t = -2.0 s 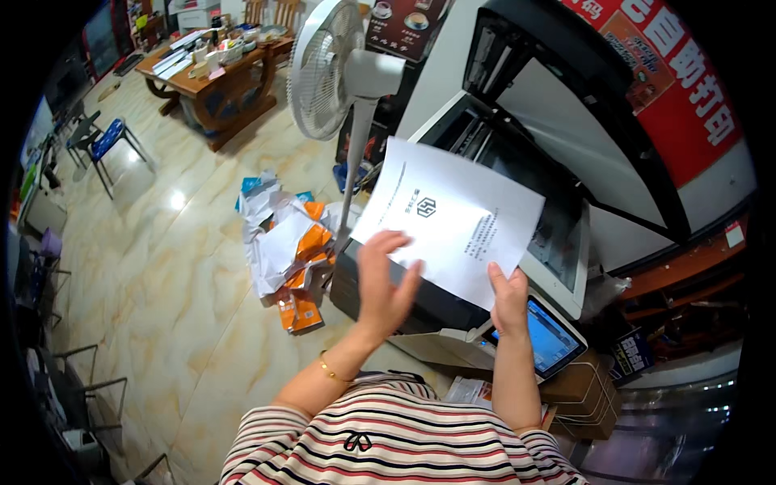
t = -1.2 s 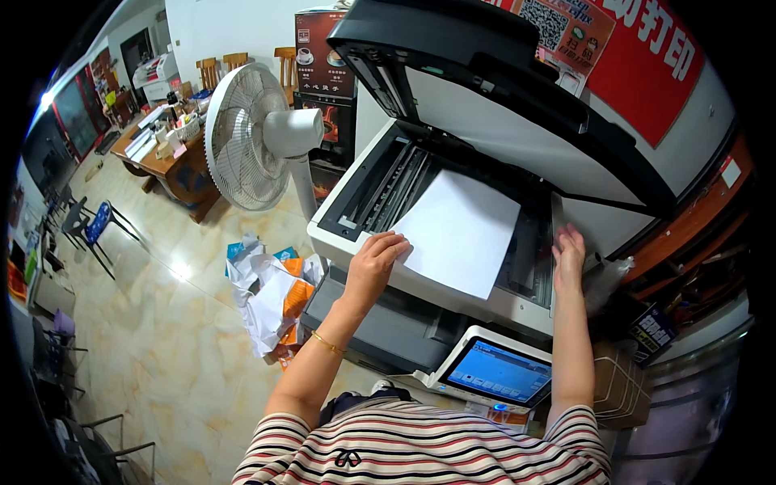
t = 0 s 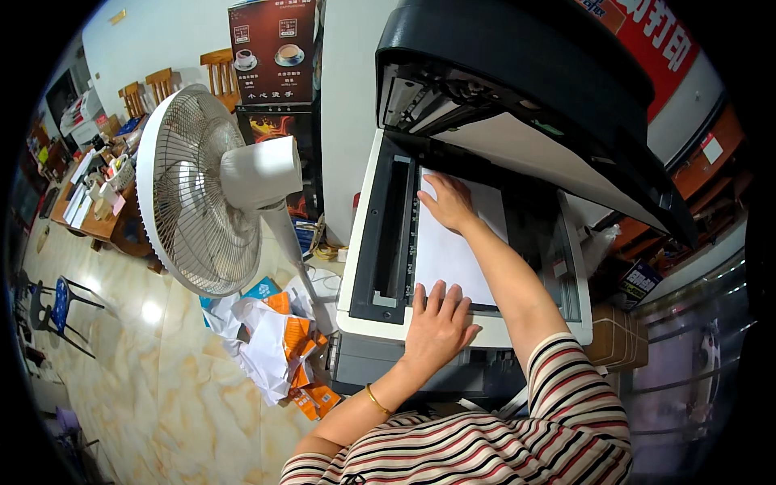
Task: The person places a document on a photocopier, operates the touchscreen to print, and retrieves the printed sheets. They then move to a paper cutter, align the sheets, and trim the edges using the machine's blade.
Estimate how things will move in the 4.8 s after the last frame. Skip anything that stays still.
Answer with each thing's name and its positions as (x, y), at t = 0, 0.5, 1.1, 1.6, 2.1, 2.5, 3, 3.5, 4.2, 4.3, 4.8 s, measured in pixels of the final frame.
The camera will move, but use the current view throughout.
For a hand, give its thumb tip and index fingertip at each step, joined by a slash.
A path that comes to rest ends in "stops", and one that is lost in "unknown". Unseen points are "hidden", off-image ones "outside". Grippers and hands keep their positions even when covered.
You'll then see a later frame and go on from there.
black and grey photocopier lid: (527, 109) (527, 109) (527, 109) (527, 109) (527, 109) (527, 109) (527, 109) (529, 117) (518, 262) (524, 268) (527, 276)
left hand: (474, 327)/(466, 300) (472, 327)/(472, 298) (435, 285)/(438, 254) (419, 262)/(423, 259) (424, 296)/(428, 285) (464, 337)/(453, 301) (466, 330)/(454, 296) (466, 334)/(456, 299) (485, 303)/(524, 274) (463, 301)/(510, 269) (460, 324)/(482, 284)
right hand: (422, 194)/(429, 176) (496, 245)/(492, 224) (499, 275)/(498, 250) (522, 266)/(505, 249) (423, 200)/(424, 182) (421, 194)/(425, 176) (420, 187)/(424, 170) (664, 197)/(678, 169) (554, 324)/(565, 309) (576, 335)/(588, 325) (585, 384)/(583, 369)

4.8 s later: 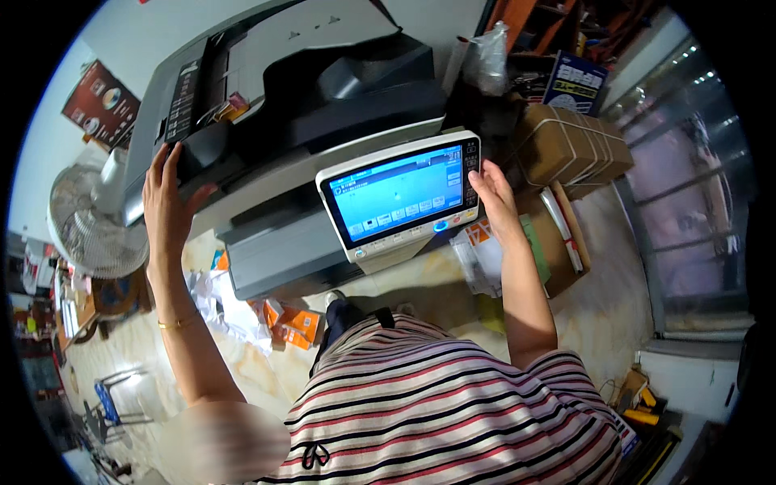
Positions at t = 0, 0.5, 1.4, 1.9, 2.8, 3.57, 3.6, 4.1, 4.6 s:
left hand: (201, 178)/(180, 141) (222, 97)/(207, 118) (195, 102)/(187, 123) stops
right hand: (473, 172)/(471, 158) (463, 213)/(469, 189) (469, 150)/(460, 147) (463, 222)/(475, 202) (453, 200)/(463, 187) (447, 229)/(455, 218) (446, 228)/(454, 217) (448, 228)/(455, 217) (408, 265)/(406, 249)

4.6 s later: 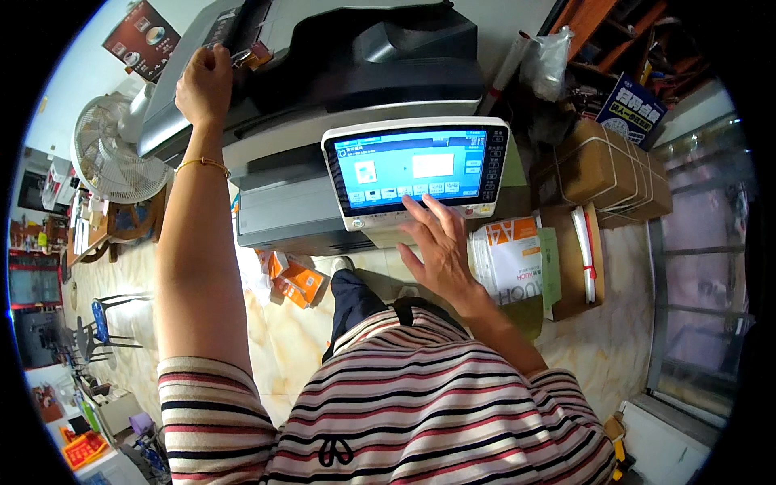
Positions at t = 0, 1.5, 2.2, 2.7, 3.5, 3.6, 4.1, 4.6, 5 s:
right hand: (406, 246)/(407, 229) (439, 210)/(445, 192) (474, 189)/(495, 167) (464, 187)/(487, 167) (432, 182)/(509, 152) (429, 177)/(503, 147) (461, 182)/(525, 156) (457, 186)/(516, 156) (449, 184)/(516, 153)

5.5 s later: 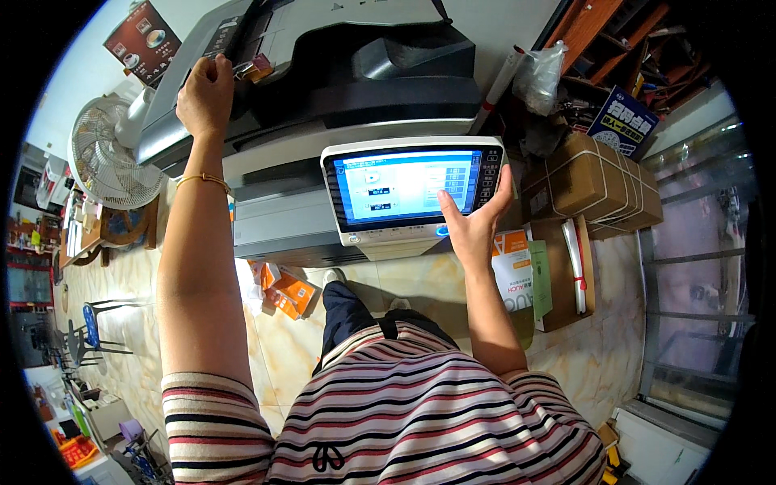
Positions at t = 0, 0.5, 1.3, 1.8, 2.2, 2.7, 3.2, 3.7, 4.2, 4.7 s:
right hand: (440, 195)/(508, 169) (439, 190)/(508, 167) (448, 191)/(512, 169) (460, 214)/(475, 191) (463, 220)/(477, 190) (460, 213)/(476, 192) (467, 223)/(480, 191) (470, 212)/(481, 192) stops

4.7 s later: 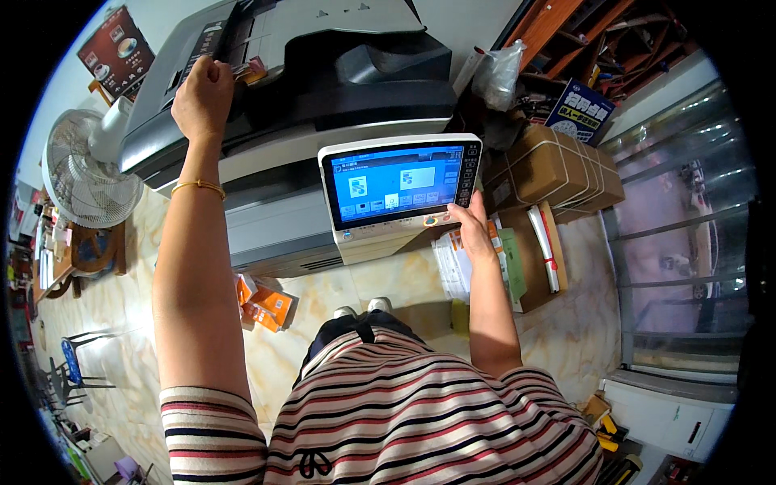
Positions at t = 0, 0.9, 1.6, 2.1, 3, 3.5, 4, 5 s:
right hand: (451, 204)/(457, 185) (457, 194)/(463, 182) (411, 210)/(426, 193) (409, 202)/(424, 185) (387, 210)/(391, 199) (395, 201)/(399, 204) (381, 216)/(386, 211) (406, 230)/(429, 203)

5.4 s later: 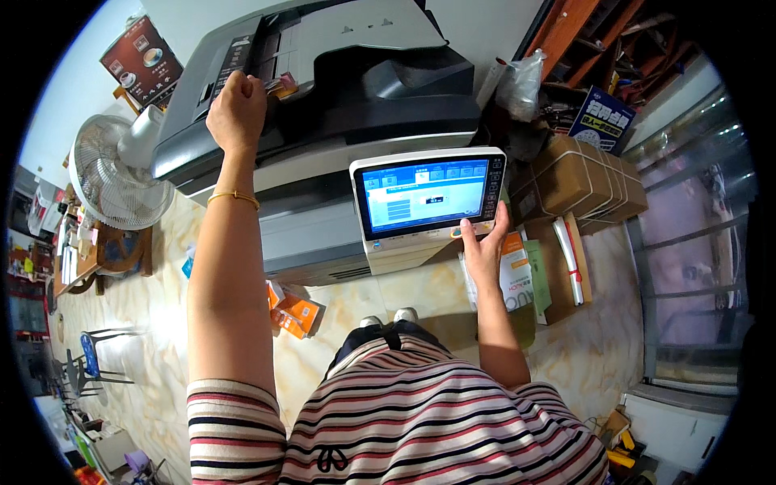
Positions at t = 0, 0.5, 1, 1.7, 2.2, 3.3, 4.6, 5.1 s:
left hand: (253, 78)/(243, 96) (251, 76)/(241, 95) (253, 77)/(242, 96) (251, 77)/(240, 96) (251, 77)/(240, 97) (252, 78)/(238, 96) (479, 111)/(481, 101) (465, 114)/(461, 121)
right hand: (465, 223)/(502, 204) (472, 216)/(481, 203) (476, 218)/(480, 204) (480, 201)/(480, 199) (469, 220)/(479, 202) (459, 237)/(483, 207) (506, 206)/(500, 200) (491, 205)/(490, 207)

